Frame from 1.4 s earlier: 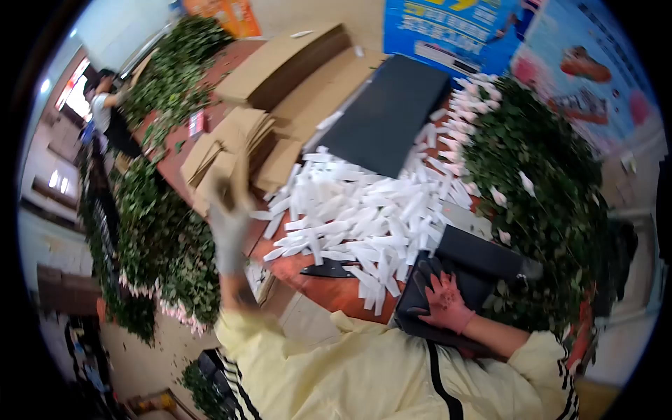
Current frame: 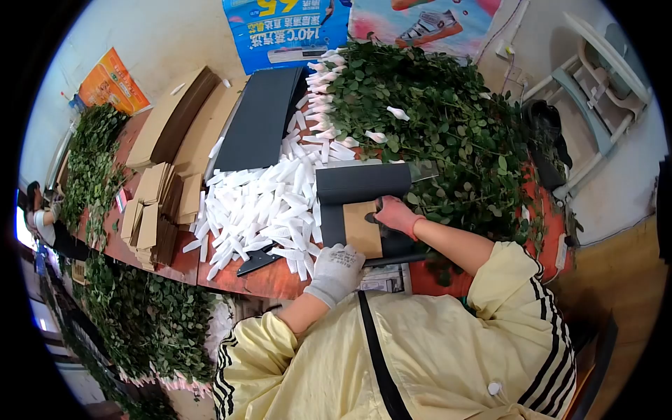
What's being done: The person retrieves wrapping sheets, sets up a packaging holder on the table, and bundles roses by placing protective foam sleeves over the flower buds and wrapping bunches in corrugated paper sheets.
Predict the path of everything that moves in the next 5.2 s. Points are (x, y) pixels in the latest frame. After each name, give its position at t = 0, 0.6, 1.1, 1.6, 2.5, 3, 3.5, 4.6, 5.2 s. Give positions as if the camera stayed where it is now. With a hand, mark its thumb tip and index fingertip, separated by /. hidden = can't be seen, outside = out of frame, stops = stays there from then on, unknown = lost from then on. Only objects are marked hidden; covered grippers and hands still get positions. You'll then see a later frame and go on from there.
small brown cardboard piece: (362, 229) (349, 228) (350, 232) (350, 237) (354, 250) (353, 239) (351, 234) (352, 207) (352, 207)
single rose with white foam sleeve: (398, 112) (398, 112) (397, 113) (418, 89) (377, 138) (377, 138) hidden hidden hidden
bunch of sleeved pink roses: (353, 78) (353, 78) (353, 78) (353, 78) (356, 80) (366, 75) (361, 107) (364, 131) (367, 130)
left hand: (367, 271)/(356, 263) (367, 272)/(357, 262) (360, 270)/(359, 261) (347, 275)/(359, 259) (351, 269)/(359, 265) (350, 262)/(356, 261) (342, 272)/(357, 254) (330, 96)/(338, 102) (344, 105)/(347, 111)
right hand: (369, 215)/(378, 207) (362, 228)/(365, 217) (404, 110)/(405, 109) (436, 98)/(436, 89) (358, 87)/(356, 78) (384, 66)/(386, 59) (383, 104)/(378, 99) (372, 112)/(369, 86) (377, 108)/(365, 96)

